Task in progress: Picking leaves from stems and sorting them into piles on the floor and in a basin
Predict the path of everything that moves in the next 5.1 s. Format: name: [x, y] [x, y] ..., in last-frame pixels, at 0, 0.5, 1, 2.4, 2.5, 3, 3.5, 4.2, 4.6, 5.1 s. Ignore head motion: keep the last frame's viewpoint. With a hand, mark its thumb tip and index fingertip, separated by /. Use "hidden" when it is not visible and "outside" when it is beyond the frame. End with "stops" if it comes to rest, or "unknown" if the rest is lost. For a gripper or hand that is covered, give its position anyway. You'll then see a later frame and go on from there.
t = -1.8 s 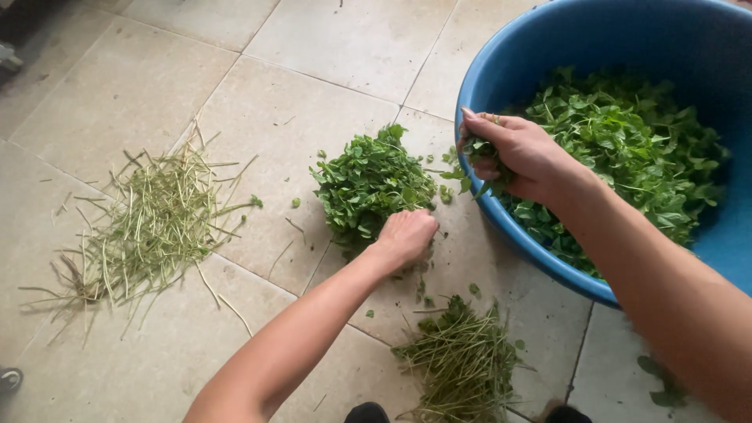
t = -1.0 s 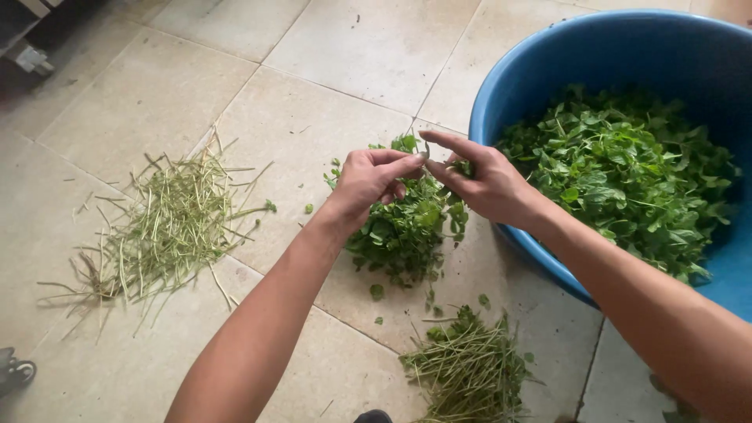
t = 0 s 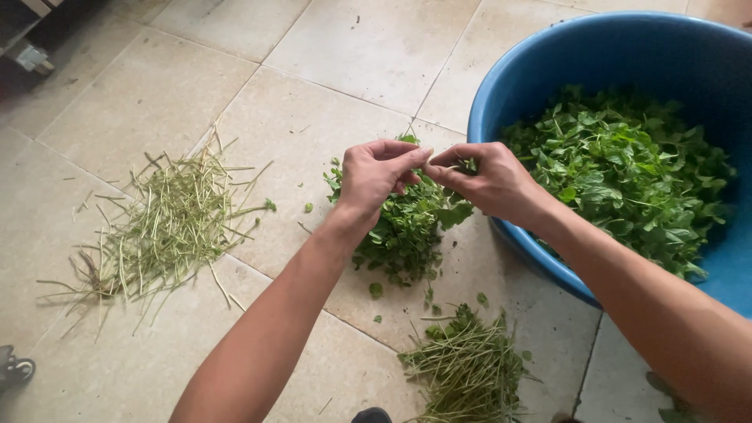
handful of picked green leaves: [463, 182] [471, 179] [467, 181] [506, 153] [506, 154] [508, 156] [502, 157] [508, 162] [507, 161] [460, 163]
bunch of leafy herb sprigs: [394, 217] [394, 217] [394, 217] [394, 217] [394, 217] [399, 194] [401, 184] [395, 204] stops
thin herb sprig: [423, 161] [416, 145] [427, 147] hidden hidden hidden hidden hidden hidden hidden
thin herb sprig: hidden hidden hidden hidden hidden hidden hidden [409, 171] [406, 134] [403, 133]
left hand: [423, 153]/[414, 151] [410, 134]/[403, 133] [424, 134]/[415, 133] [412, 223]/[426, 216] [400, 230]/[419, 216] [393, 224]/[405, 220] [389, 188]/[383, 177] [403, 179]/[409, 177] [407, 121]/[409, 122] [402, 116]/[393, 113]
right hand: [428, 174]/[425, 165] [448, 167]/[438, 161] [443, 164]/[440, 168] [501, 120]/[496, 127] [498, 121]/[494, 128] [502, 133]/[494, 135] [502, 128]/[491, 137] [498, 131]/[489, 143] [496, 132]/[489, 146] [412, 146]/[411, 145]

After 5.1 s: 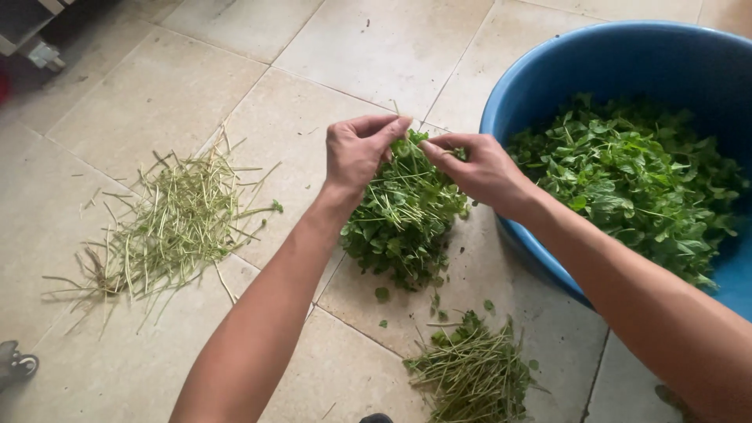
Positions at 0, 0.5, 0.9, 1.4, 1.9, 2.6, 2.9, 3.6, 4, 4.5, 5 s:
handful of picked green leaves: [465, 167] [463, 161] [463, 165] [488, 154] [471, 179] [488, 152] [512, 150] [512, 162] [501, 175] [472, 181] [478, 182]
thin herb sprig: [409, 136] [421, 144] [422, 145] [413, 136] [416, 135] [449, 156] hidden hidden hidden hidden hidden
thin herb sprig: hidden hidden hidden hidden hidden hidden hidden [404, 167] [399, 159] [433, 158] [431, 148]
left hand: [408, 120]/[399, 116] [424, 127]/[413, 121] [423, 132]/[413, 129] [396, 113]/[390, 116] [398, 108]/[391, 116] [436, 147]/[437, 143] [472, 317]/[477, 305] [391, 178]/[397, 180] [406, 146]/[404, 142] [432, 149]/[424, 142] [437, 146]/[425, 138]
right hand: [418, 149]/[417, 148] [441, 139]/[435, 143] [424, 156]/[423, 153] [483, 124]/[470, 109] [435, 165]/[429, 170] [480, 133]/[479, 140] [518, 112]/[509, 124] [511, 121]/[506, 136] [479, 142]/[477, 153] [438, 166]/[434, 170] [461, 145]/[456, 165]

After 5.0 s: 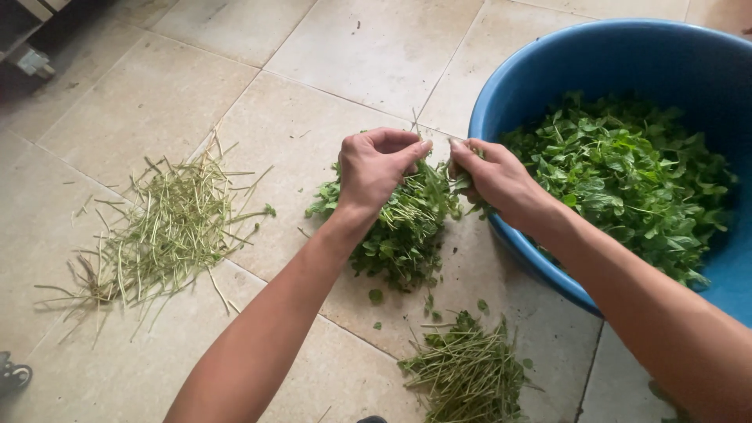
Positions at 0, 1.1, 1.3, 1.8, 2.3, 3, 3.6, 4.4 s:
handful of picked green leaves: [469, 182] [473, 186] [468, 186] [479, 191] [503, 168] [494, 182] [457, 189] [459, 182]
thin herb sprig: [421, 149] [415, 141] [420, 141] [374, 119] hidden hidden hidden hidden
thin herb sprig: hidden hidden hidden hidden hidden [384, 132] [423, 161] [418, 154]
left hand: [426, 147]/[415, 139] [410, 126]/[400, 126] [415, 126]/[406, 127] [375, 116]/[369, 116] [433, 260]/[434, 261] [391, 123]/[391, 118] [422, 149]/[413, 142] [425, 147]/[411, 143]
right hand: [451, 145]/[447, 166] [436, 166]/[429, 170] [435, 170]/[430, 172] [461, 168]/[457, 187] [508, 131]/[502, 145] [485, 152]/[481, 164] [423, 170]/[419, 171] [424, 173]/[421, 166]

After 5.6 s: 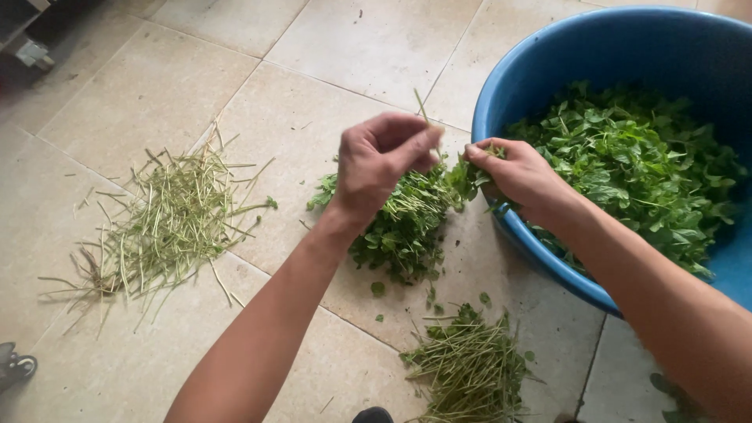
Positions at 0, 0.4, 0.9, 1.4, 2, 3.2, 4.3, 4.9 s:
handful of picked green leaves: [479, 179] [497, 179] [498, 180] [488, 182] [464, 180] [464, 170] [483, 182] [469, 165]
thin herb sprig: hidden hidden [381, 174] [352, 118] [423, 149] [422, 142] [401, 115] [412, 119]
left hand: [442, 131]/[430, 124] [453, 289]/[456, 280] [378, 180]/[385, 184] [340, 85]/[335, 81] [420, 117]/[411, 117] [430, 132]/[421, 125] [385, 86]/[378, 92] [407, 98]/[395, 110]
right hand: [466, 148]/[463, 154] [482, 145]/[480, 155] [481, 146]/[478, 159] [474, 143]/[477, 166] [422, 164]/[421, 158] [440, 155]/[438, 160] [473, 158]/[466, 169] [449, 151]/[444, 140]

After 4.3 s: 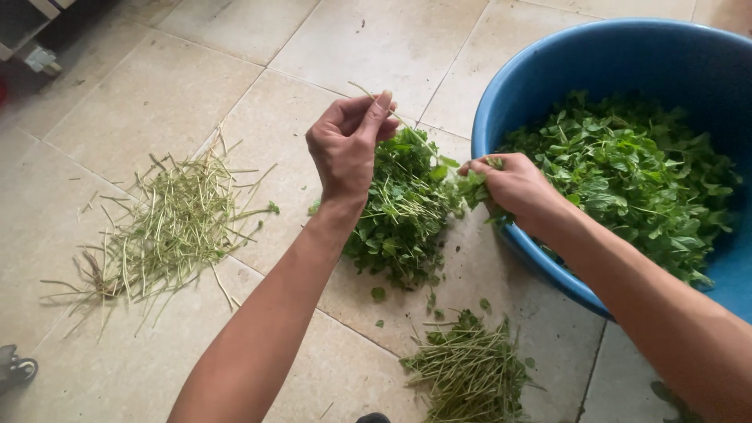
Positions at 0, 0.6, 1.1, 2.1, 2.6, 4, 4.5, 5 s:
handful of picked green leaves: [483, 189] [468, 172] [470, 162] [496, 176] [490, 186] [463, 177] [476, 189] [464, 196]
thin herb sprig: [403, 122] [413, 127] [429, 130] hidden hidden hidden hidden hidden
thin herb sprig: hidden hidden hidden [395, 204] [373, 152] [432, 164] [415, 157] [432, 170]
left hand: [388, 94]/[380, 100] [409, 106]/[397, 117] [421, 119]/[413, 127] [397, 214]/[401, 208] [364, 117]/[365, 115] [428, 148]/[423, 140] [404, 130]/[397, 126] [434, 157]/[425, 148]
right hand: [473, 165]/[466, 176] [449, 158]/[445, 148] [459, 139]/[454, 144] [487, 147]/[485, 161] [473, 157]/[472, 166] [432, 168]/[432, 166] [444, 166]/[440, 176] [431, 181]/[426, 182]

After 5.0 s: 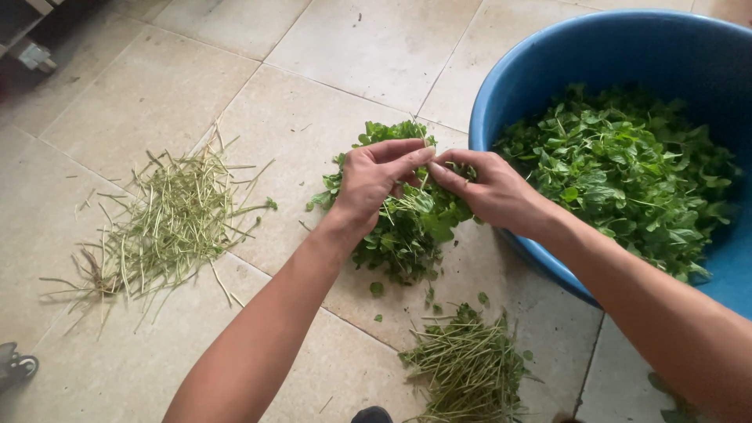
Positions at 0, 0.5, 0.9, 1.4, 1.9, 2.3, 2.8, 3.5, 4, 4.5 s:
handful of picked green leaves: [459, 190] [474, 189] [459, 186] [469, 189] [486, 175] [494, 173] [494, 175] [477, 169] [466, 186] [462, 188]
thin herb sprig: [427, 165] [412, 138] [425, 149] [418, 148] [437, 224] hidden hidden hidden hidden hidden
thin herb sprig: hidden hidden hidden hidden hidden hidden [384, 174] [438, 156] [420, 153] [424, 146]
left hand: [429, 152]/[420, 143] [417, 139]/[401, 128] [431, 147]/[419, 136] [420, 137]/[410, 129] [444, 224]/[443, 212] [402, 212]/[401, 216] [371, 177]/[378, 186] [425, 161]/[434, 157] [422, 160]/[411, 150] [429, 145]/[418, 142]
right hand: [426, 176]/[421, 177] [448, 154]/[448, 176] [434, 172]/[426, 174] [434, 169]/[428, 173] [477, 140]/[472, 150] [484, 140]/[483, 151] [472, 146]/[474, 158] [453, 156]/[458, 161] [439, 175]/[438, 178] [444, 170]/[439, 169]

